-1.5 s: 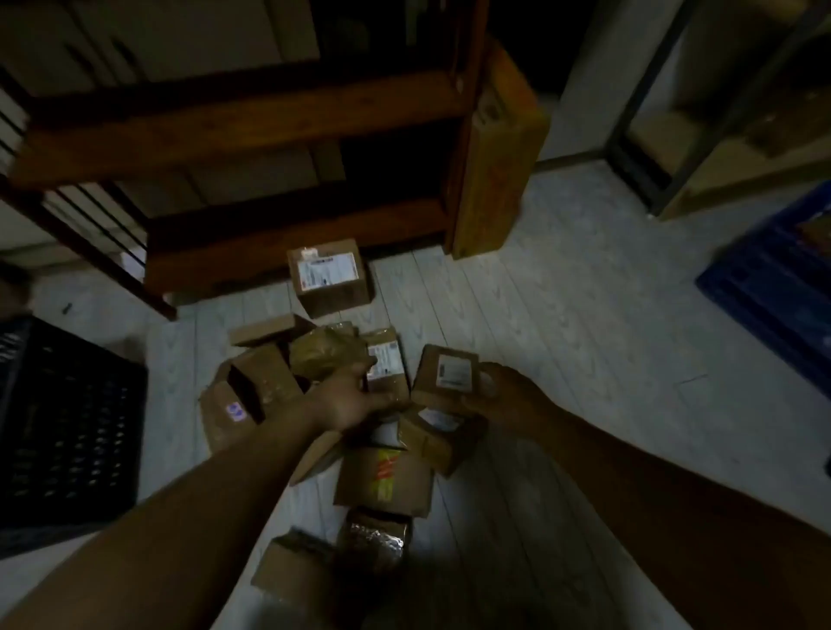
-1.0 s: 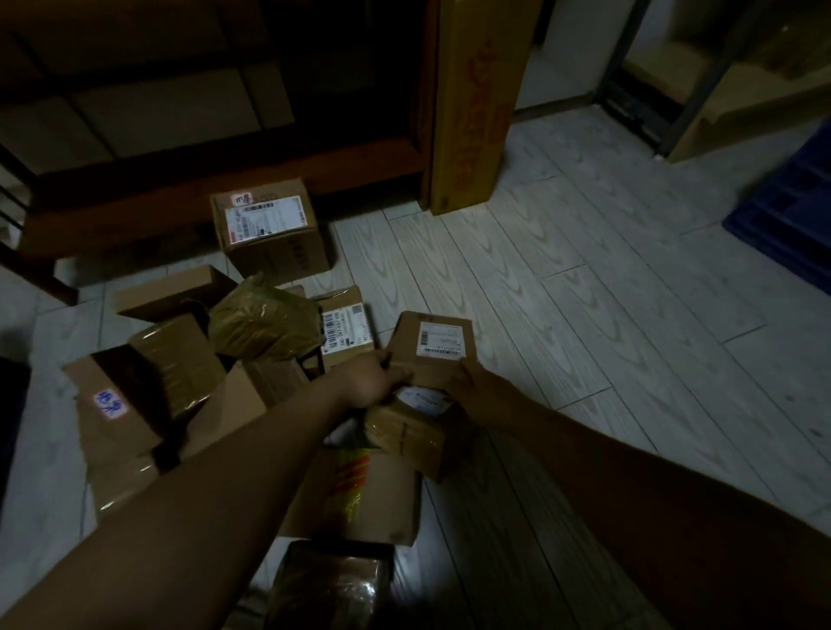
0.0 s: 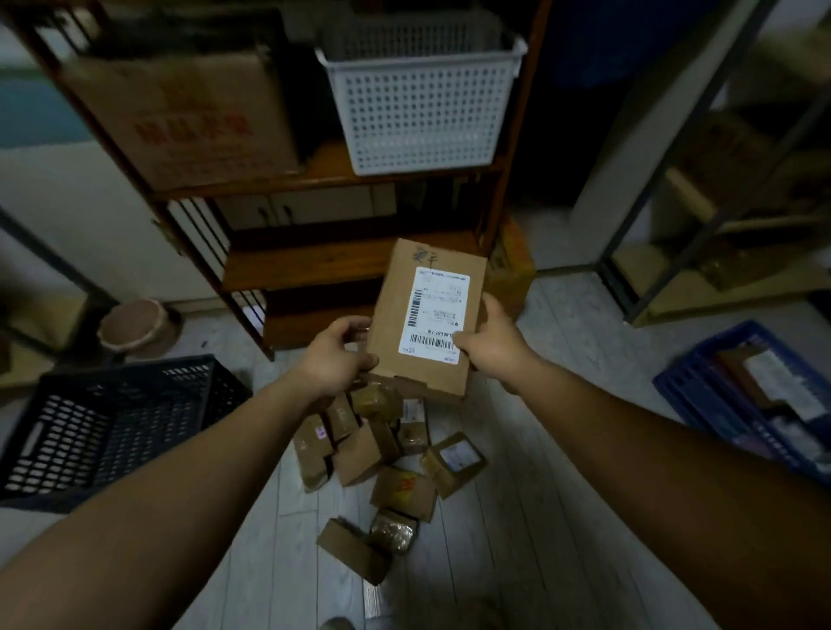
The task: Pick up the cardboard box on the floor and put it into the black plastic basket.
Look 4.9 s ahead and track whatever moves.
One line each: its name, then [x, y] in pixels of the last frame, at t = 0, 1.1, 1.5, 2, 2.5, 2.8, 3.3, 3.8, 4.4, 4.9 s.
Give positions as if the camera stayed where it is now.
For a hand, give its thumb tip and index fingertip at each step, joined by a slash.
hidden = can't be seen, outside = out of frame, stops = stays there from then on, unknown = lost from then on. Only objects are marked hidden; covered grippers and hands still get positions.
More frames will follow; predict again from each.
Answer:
flat cardboard box with white label and handwriting: [426, 318] outside outside outside [92, 391] [126, 415] [143, 427] stops
left hand: [374, 359]/[372, 318] outside outside outside [64, 412]/[55, 381] [105, 433]/[99, 406] [116, 440]/[118, 424] [122, 449]/[121, 429] [23, 414]/[26, 388] outside
right hand: [452, 336]/[470, 291] outside outside outside [111, 403]/[124, 378] [140, 425]/[149, 405] [158, 440]/[173, 419] [153, 447]/[160, 433] [67, 404]/[84, 397] outside

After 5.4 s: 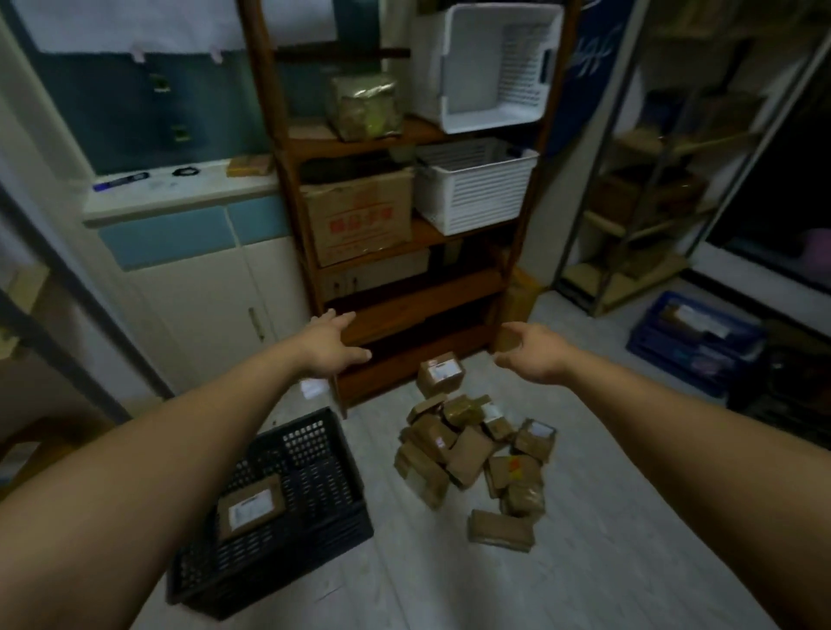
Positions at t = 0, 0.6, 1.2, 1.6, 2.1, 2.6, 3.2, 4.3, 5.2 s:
cardboard box with blue-and-white label: [535, 439] [535, 439] [535, 439] [535, 439] [535, 439] [537, 441] [546, 389] [536, 253] [263, 280]
left hand: [370, 349]/[350, 308] [600, 342]/[573, 309] [591, 323]/[562, 313] [573, 380]/[557, 376] [541, 428]/[525, 423] [535, 433]/[518, 432] [537, 387]/[523, 390] [541, 263]/[475, 252] [217, 294]/[188, 276]
right hand: [489, 350]/[503, 319] [712, 343]/[713, 320] [671, 314]/[670, 305] [617, 345]/[612, 337] [557, 418]/[553, 407] [548, 440]/[546, 430] [569, 384]/[562, 374] [580, 239]/[557, 220] [314, 275]/[303, 247]

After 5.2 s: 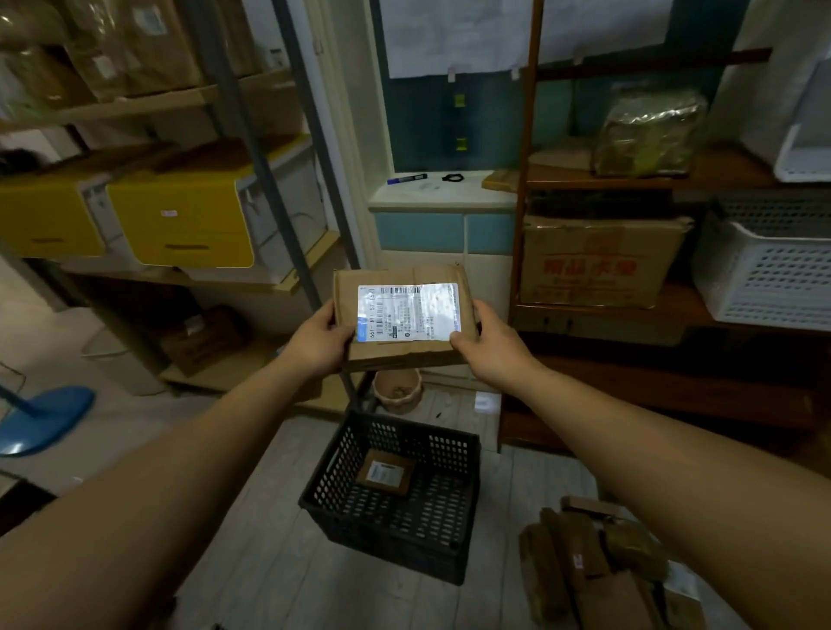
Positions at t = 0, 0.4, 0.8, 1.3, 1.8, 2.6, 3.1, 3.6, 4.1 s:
cardboard box with blue-and-white label: [404, 317] [407, 319] [388, 363] [417, 453] [432, 476] stops
left hand: [353, 318]/[346, 292] [376, 344]/[374, 307] [369, 373]/[376, 347] [406, 465]/[407, 434] [414, 486]/[416, 472] [409, 481]/[410, 463] [375, 432]/[378, 413] [390, 403]/[396, 365] [615, 525]/[604, 435]
right hand: [450, 331]/[459, 296] [436, 336]/[451, 303] [398, 379]/[428, 349] [423, 469]/[443, 445] [440, 493]/[454, 471] [429, 485]/[451, 465] [418, 434]/[444, 414] [485, 457]/[540, 428] outside

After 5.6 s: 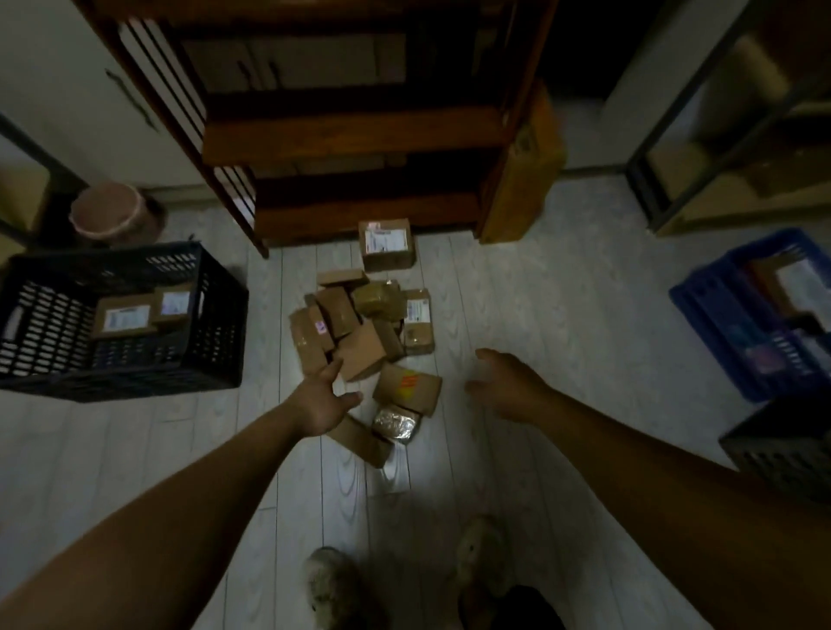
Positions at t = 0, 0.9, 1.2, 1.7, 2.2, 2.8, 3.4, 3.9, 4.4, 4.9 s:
small box wrapped in shiny tape: [396, 423] [395, 422] [391, 422] [390, 385] [344, 345] outside hidden outside outside outside
left hand: [362, 392]/[346, 356] [382, 418]/[383, 393] [380, 421]/[378, 395] [383, 394]/[377, 363] [319, 339]/[306, 323] outside unknown
right hand: [457, 381]/[472, 351] [400, 448]/[403, 396] [399, 443]/[398, 397] [402, 371]/[410, 345] [355, 340]/[362, 305] outside/[33, 29] unknown

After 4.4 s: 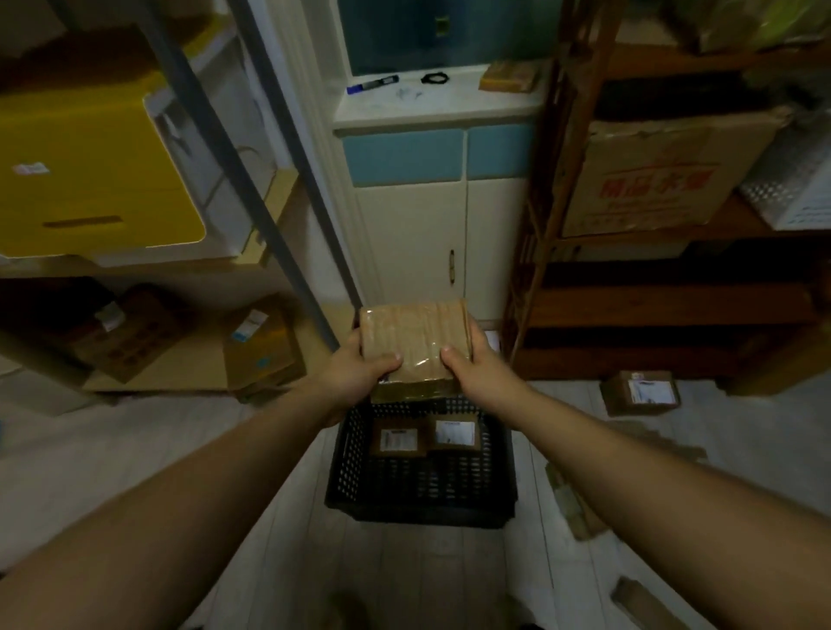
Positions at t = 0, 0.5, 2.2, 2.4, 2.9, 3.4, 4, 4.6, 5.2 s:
small box wrapped in shiny tape: [415, 348] [391, 394] [385, 473] stops
left hand: [402, 355]/[380, 325] [369, 392]/[360, 365] [379, 463]/[374, 446] [373, 446]/[364, 424] [380, 409]/[375, 375] [539, 454]/[521, 356] outside outside outside
right hand: [440, 340]/[458, 306] [388, 392]/[409, 365] [399, 465]/[398, 454] [400, 449]/[407, 437] [449, 415]/[457, 401] [711, 521]/[768, 456] outside outside outside

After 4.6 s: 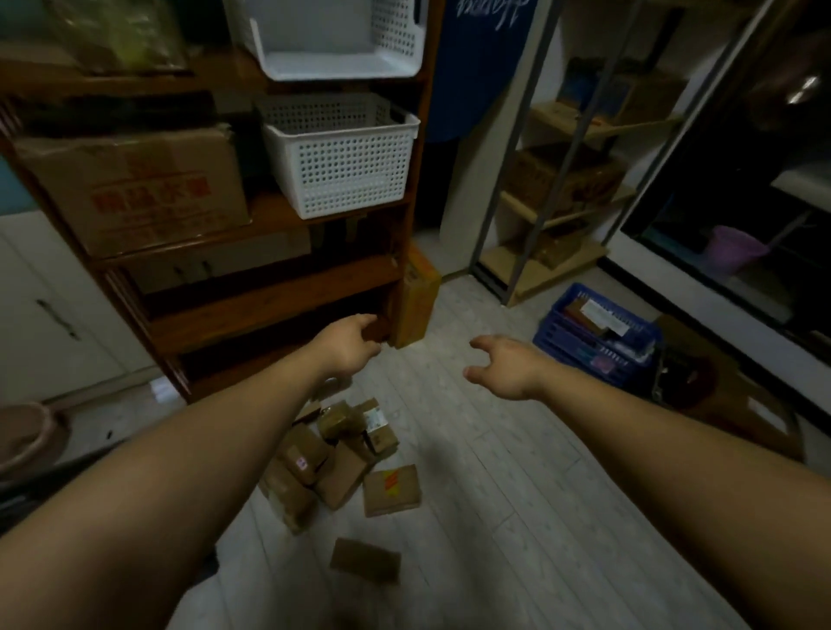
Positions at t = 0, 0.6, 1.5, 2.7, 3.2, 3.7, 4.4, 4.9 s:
cardboard box with yellow-red striped tape: [392, 490] [392, 490] [401, 488] [10, 416] outside outside [40, 559] [92, 567]
left hand: [378, 342]/[373, 309] [380, 458]/[384, 451] [394, 503]/[372, 494] outside outside outside [2, 583]/outside [56, 592]/[49, 560]
right hand: [460, 367]/[473, 336] [434, 430]/[431, 418] [419, 488]/[420, 461] [111, 419]/[111, 300] outside outside [53, 561]/[75, 511] [117, 565]/[119, 526]

